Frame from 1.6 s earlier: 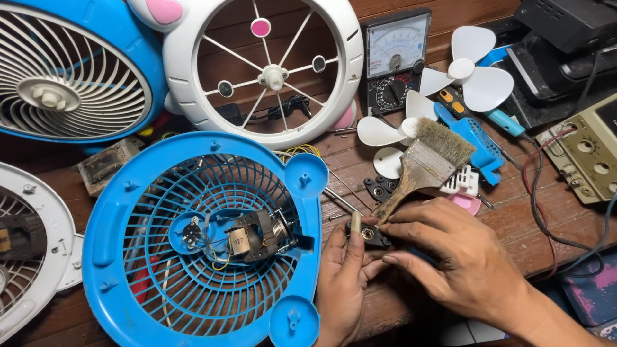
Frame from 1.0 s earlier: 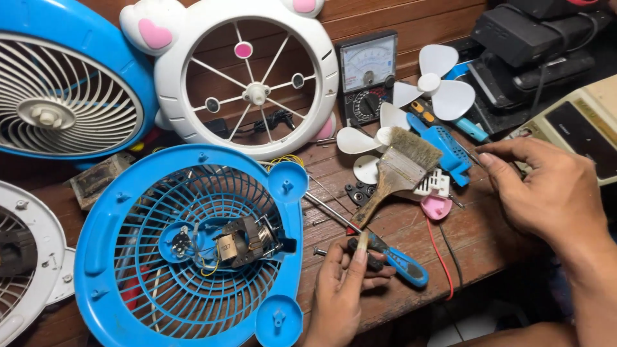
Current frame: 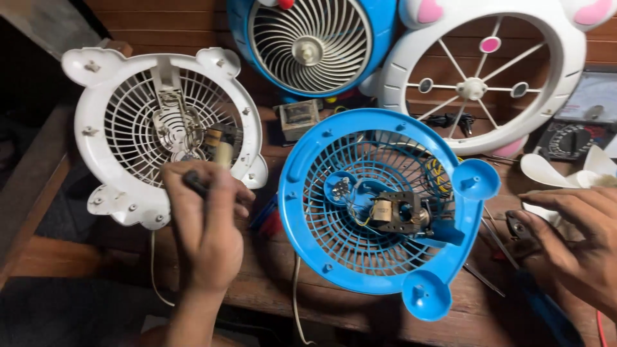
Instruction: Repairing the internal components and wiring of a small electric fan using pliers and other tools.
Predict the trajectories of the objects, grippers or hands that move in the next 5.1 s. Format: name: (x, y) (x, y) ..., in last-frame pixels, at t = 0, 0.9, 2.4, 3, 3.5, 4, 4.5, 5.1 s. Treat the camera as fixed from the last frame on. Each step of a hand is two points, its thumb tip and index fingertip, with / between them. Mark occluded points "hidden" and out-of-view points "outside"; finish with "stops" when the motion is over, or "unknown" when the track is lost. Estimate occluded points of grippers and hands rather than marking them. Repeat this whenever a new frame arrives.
small black motor bearing bracket: (198, 182) hidden (179, 182) (415, 225) (452, 229) (446, 227) (438, 198) (432, 206)
needle-nose pliers with teal handles: hidden hidden (274, 115) (611, 241) (591, 210) (557, 234) (540, 216) (515, 215)
blue rear fan housing with motor: (376, 202) (381, 204) (393, 211) (381, 208) stops
left hand: (219, 170)/(215, 175) (321, 210)/(319, 189) (214, 157)/(195, 180) (457, 218)/(426, 235) (440, 190)/(464, 220) (438, 191)/(479, 202) (422, 153)/(478, 182) (471, 193)/(469, 194)
right hand: (518, 211)/(525, 200) (462, 227)/(514, 185) (496, 205)/(513, 190) outside/(539, 220) (589, 220)/(604, 254) (551, 247)/(584, 253) (538, 228)/(574, 228) (518, 225)/(546, 228)

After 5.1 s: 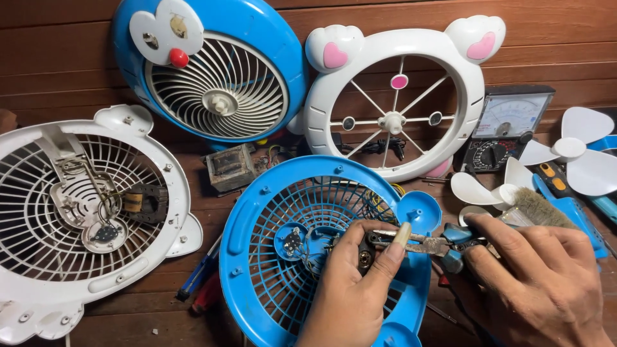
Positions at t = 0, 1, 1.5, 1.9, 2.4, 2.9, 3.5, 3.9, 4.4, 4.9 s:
small black motor bearing bracket: (365, 254) (359, 258) (358, 257) (357, 257) (359, 255) (360, 259) (362, 261) (363, 262) stops
needle-nose pliers with teal handles: (445, 248) (434, 252) (432, 252) (430, 251) (453, 240) (442, 250) (433, 250) (434, 249) stops
left hand: (399, 237)/(400, 234) (387, 240)/(389, 242) (386, 241)/(388, 243) (385, 240)/(384, 243) (398, 242)/(396, 236) (403, 254)/(394, 238) (394, 243)/(397, 241) (394, 242)/(397, 240) (394, 243)/(398, 240) (399, 246)/(402, 243)
right hand: (449, 260)/(474, 257) (425, 253)/(462, 262) (415, 256)/(457, 259) (415, 256)/(456, 258) (455, 245)/(477, 248) (452, 244)/(472, 255) (426, 265)/(461, 253) (429, 259)/(457, 254) (447, 241)/(463, 259) (452, 235)/(463, 255)

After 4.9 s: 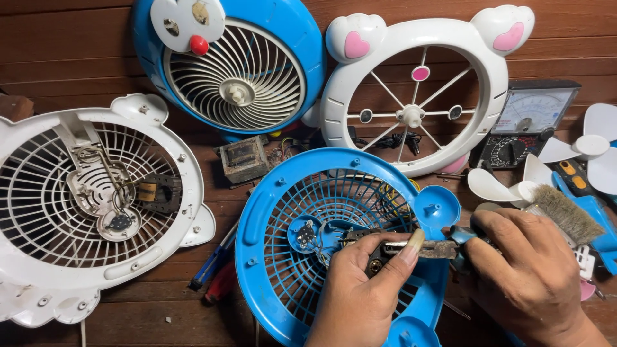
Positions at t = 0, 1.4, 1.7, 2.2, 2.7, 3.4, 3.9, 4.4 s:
small black motor bearing bracket: (376, 263) (366, 244) (363, 243) (364, 245) (366, 249) (369, 253) (364, 257) (362, 261)
needle-nose pliers with teal handles: (454, 251) (444, 243) (442, 246) (436, 247) (435, 257) (477, 235) (451, 249) (448, 254)
left hand: (416, 243)/(417, 240) (355, 217)/(387, 209) (352, 217)/(390, 214) (356, 219)/(389, 219) (356, 224)/(392, 229) (355, 220)/(393, 221) (415, 267)/(401, 240) (410, 256)/(404, 251)
right hand: (471, 233)/(481, 254) (447, 265)/(473, 251) (444, 265)/(477, 260) (443, 265)/(468, 255) (440, 276)/(463, 265) (477, 247)/(487, 246) (463, 262)/(485, 258) (442, 275)/(476, 259)

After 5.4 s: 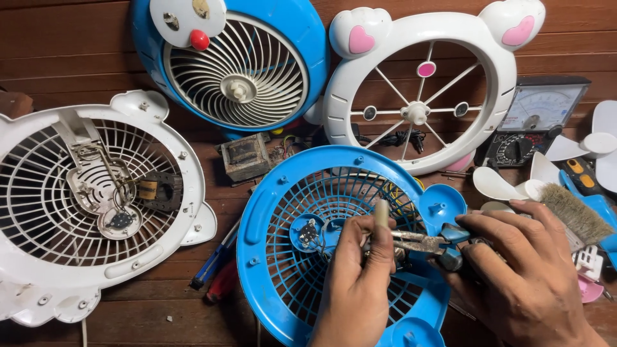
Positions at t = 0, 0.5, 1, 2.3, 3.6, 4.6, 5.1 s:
small black motor bearing bracket: (366, 248) (388, 260) (393, 273) (383, 275) (369, 247) stops
needle-nose pliers with teal handles: (442, 246) (470, 275) (432, 284) (417, 289) (476, 242) (478, 234) (455, 241)
left hand: (383, 225)/(396, 235) (456, 289)/(405, 242) (450, 297)/(414, 255) (447, 287)/(427, 267) (360, 216)/(390, 224) (351, 215)/(390, 215) (342, 212)/(391, 221)
right hand: (442, 265)/(466, 247) (472, 292)/(445, 281) (433, 299)/(420, 317) (435, 279)/(413, 266) (497, 249)/(466, 243) (474, 260)/(472, 200) (445, 256)/(494, 273)

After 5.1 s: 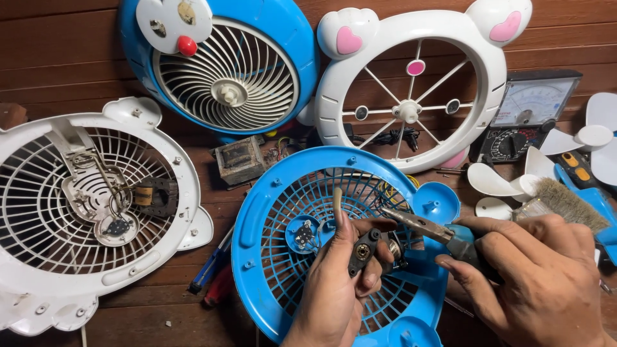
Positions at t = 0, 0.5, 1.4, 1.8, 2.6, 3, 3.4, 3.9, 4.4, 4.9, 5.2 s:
small black motor bearing bracket: (362, 252) (372, 262) (379, 269) (378, 268) (377, 267) (377, 267) (377, 268) (379, 271) (379, 272) (378, 269) (381, 252)
needle-nose pliers with teal handles: (453, 240) (432, 244) (427, 252) (426, 252) (422, 251) (422, 251) (422, 251) (424, 253) (425, 254) (424, 255) (449, 237)
left hand: (339, 214)/(389, 222) (425, 262)/(409, 233) (424, 259)/(426, 240) (420, 258)/(423, 238) (417, 257)/(419, 246) (421, 253)/(420, 239) (418, 255)/(418, 237) (420, 257)/(419, 234) (421, 259)/(423, 236) (415, 257)/(420, 237) (403, 245)/(410, 220)
right hand: (444, 256)/(494, 272) (441, 263)/(471, 265) (434, 268)/(459, 262) (433, 264)/(460, 269) (437, 263)/(454, 272) (428, 265)/(451, 268) (431, 263)/(455, 273) (436, 264)/(456, 273) (438, 267)/(451, 268) (446, 268)/(448, 266) (451, 264)/(479, 263)

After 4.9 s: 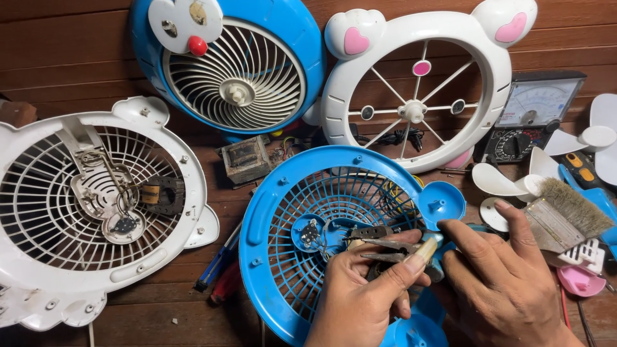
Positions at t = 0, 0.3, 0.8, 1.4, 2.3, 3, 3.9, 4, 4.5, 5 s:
small black motor bearing bracket: (382, 268) (385, 251) (358, 247) (361, 246) (359, 248) (358, 251) (357, 251) (357, 251) (355, 251) (350, 248)
needle-nose pliers with teal handles: (428, 254) (452, 236) (459, 231) (441, 234) (436, 246) (437, 252) (436, 254) (436, 254) (437, 258) (465, 241)
left hand: (419, 256)/(423, 236) (407, 244)/(414, 220) (349, 225)/(373, 205) (398, 242)/(381, 213) (390, 233)/(388, 225) (395, 238)/(395, 228) (394, 239)/(394, 226) (394, 239)/(394, 225) (394, 241)/(394, 227) (330, 216)/(372, 208)
right hand: (450, 266)/(452, 265) (455, 263)/(482, 262) (450, 253)/(485, 263) (448, 249)/(474, 252) (439, 255)/(463, 249) (439, 268)/(469, 263) (436, 268)/(465, 264) (435, 268)/(465, 266) (439, 267)/(462, 265) (454, 252)/(476, 245)

